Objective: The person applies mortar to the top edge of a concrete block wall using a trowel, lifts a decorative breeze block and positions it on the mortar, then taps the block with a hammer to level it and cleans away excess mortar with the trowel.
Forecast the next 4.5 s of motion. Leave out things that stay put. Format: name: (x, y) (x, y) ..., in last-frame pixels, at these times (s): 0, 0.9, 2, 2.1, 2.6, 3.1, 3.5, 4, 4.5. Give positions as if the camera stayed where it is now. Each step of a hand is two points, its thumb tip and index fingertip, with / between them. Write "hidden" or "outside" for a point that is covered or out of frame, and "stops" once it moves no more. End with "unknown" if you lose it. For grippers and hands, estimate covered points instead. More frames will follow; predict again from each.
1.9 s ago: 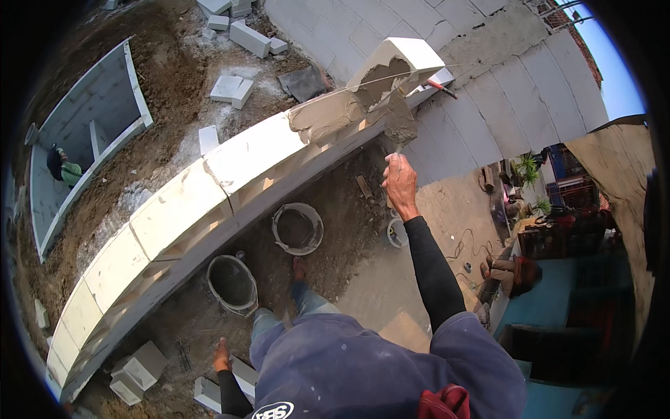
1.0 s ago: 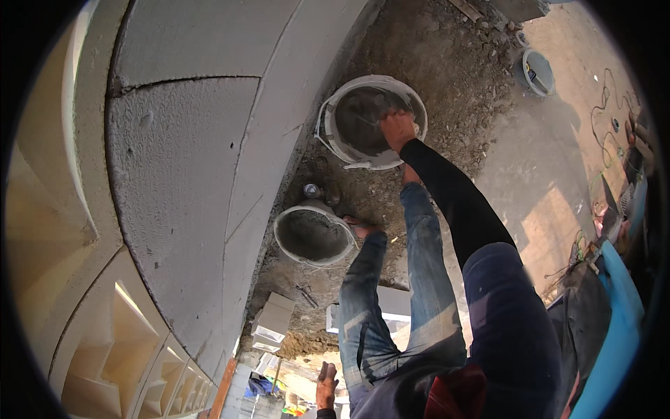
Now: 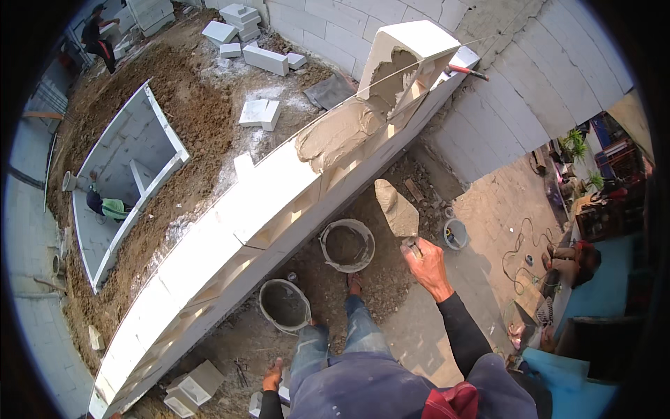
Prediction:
mortar trowel with wooden handle: (401, 218) (415, 111) (421, 117) (435, 123) (431, 134) (423, 125) (425, 116) (395, 107) (399, 117)
left hand: (281, 360)/(274, 364) (277, 356)/(276, 362) (275, 352)/(275, 356) (280, 354)/(281, 360) (282, 354)/(283, 359) (279, 357)/(279, 361) (287, 354)/(289, 360) stops
right hand: (403, 246)/(407, 243) (412, 105)/(410, 121) (434, 143)/(426, 157) (436, 148)/(428, 161) (438, 158)/(436, 172) (434, 154)/(439, 162) (440, 144)/(452, 151) (402, 127)/(420, 133) (405, 142)/(423, 146)

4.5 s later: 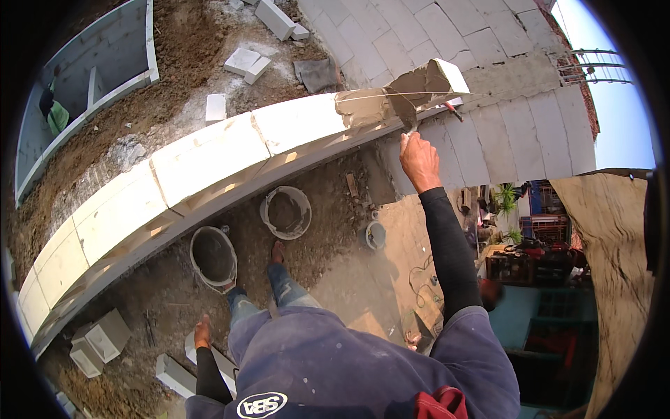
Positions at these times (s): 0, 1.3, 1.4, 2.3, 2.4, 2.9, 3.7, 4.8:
mortar trowel with wooden handle: (406, 115) (429, 102) (428, 102) (429, 110) (410, 111) (411, 120) (410, 113) (431, 112)
left hand: (203, 313)/(206, 321) (192, 311)/(191, 316) (193, 311)/(191, 316) (206, 318)/(204, 324) (206, 317)/(204, 323) (210, 320)/(209, 325) (201, 318)/(201, 325) (189, 306)/(187, 310)
right hand: (403, 133)/(413, 142) (417, 118)/(414, 125) (417, 121)/(413, 128) (421, 132)/(414, 138) (404, 130)/(405, 136) (414, 140)/(424, 146) (410, 126)/(419, 135) (417, 136)/(414, 143)

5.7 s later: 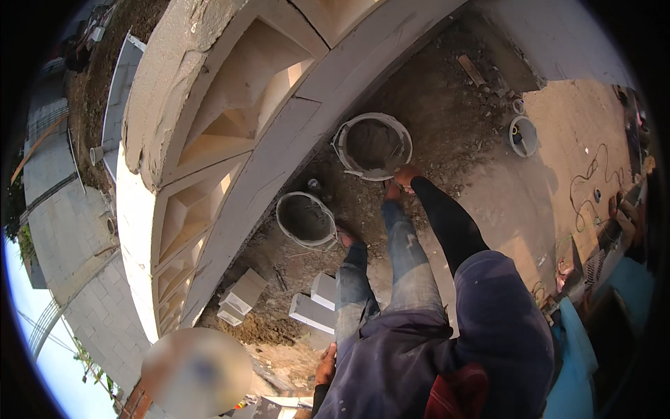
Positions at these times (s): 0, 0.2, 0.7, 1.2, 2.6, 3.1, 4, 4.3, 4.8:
white decorative breeze block: (230, 315) (230, 315) (230, 315) (230, 315) (230, 315) (230, 315) (232, 313) (234, 309) (239, 336)
left hand: (336, 346)/(333, 345) (344, 342)/(341, 340) (380, 334)/(383, 329) (437, 341)/(439, 341) (285, 312)/(291, 306) (270, 295)/(274, 288) (259, 297)/(265, 291) (266, 296)/(269, 292) (285, 320)/(292, 306)
right hand: (392, 173)/(400, 181) (395, 175)/(407, 185) (478, 203)/(483, 210) (424, 256)/(429, 238) (271, 281)/(266, 269) (273, 255)/(262, 245) (224, 305)/(223, 299) (229, 300)/(226, 295) (231, 327)/(228, 323)

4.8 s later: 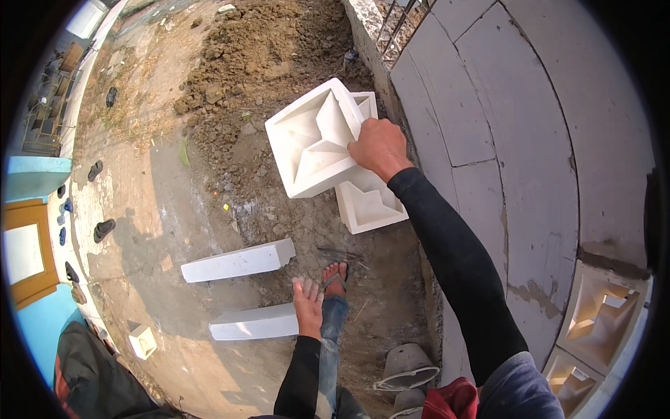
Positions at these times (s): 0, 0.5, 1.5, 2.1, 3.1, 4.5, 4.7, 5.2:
white decorative breeze block: (316, 138) outside outside outside hidden outside outside outside
left hand: (293, 278)/(301, 275) (358, 403)/(364, 382) outside outside outside outside outside outside
right hand: (361, 146)/(371, 139) outside outside outside outside outside outside outside

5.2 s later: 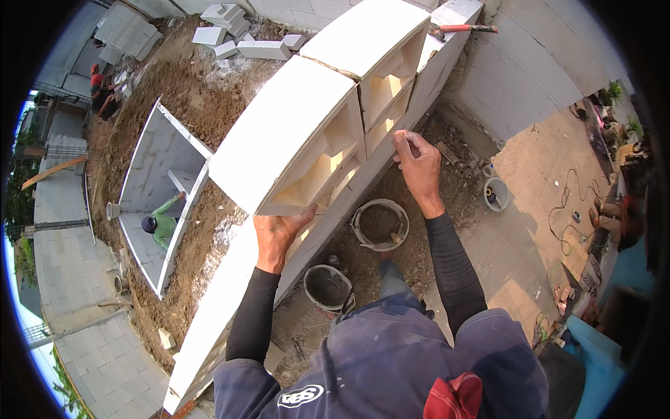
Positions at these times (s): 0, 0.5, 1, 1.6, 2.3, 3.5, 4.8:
white decorative breeze block: (290, 138) (293, 148) (311, 141) (297, 134) (286, 163) (304, 120) (307, 124)
hammer with red and black handle: (461, 28) (461, 28) (461, 28) (464, 29) (468, 29) (418, 320) (263, 257)
left hand: (314, 208)/(294, 187) (316, 211)/(283, 174) (320, 203)/(284, 169) (317, 208)/(279, 172) (295, 223)/(308, 209) (323, 196)/(270, 159) (278, 171)/(286, 159)
right hand: (398, 133)/(394, 138) (195, 53)/(257, 63) (168, 165)/(222, 162) outside (447, 35)/(437, 30) (401, 291)/(410, 289) (252, 322)/(251, 303)

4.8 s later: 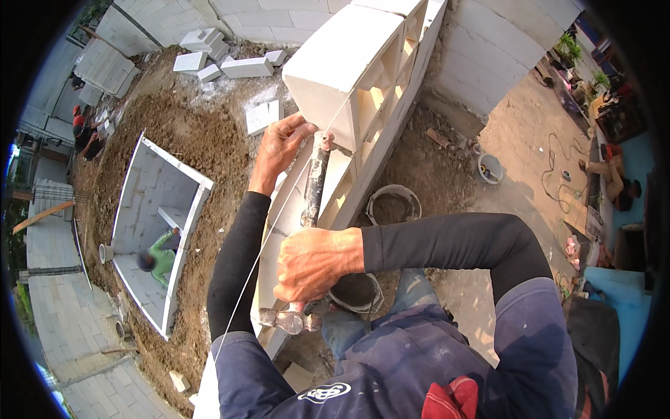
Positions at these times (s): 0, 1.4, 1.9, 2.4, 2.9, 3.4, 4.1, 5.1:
white decorative breeze block: (340, 79) (330, 85) (323, 89) (328, 90) (336, 88) (335, 87) (325, 93) (324, 92)
hammer with red and black handle: (311, 215) outside outside outside outside outside outside outside
left hand: (314, 128)/(320, 117) (357, 156)/(315, 119) (352, 156)/(316, 125) (352, 159)/(312, 126) (353, 161)/(297, 121) (352, 156)/(315, 127) (351, 164)/(307, 134) (351, 159)/(315, 131)

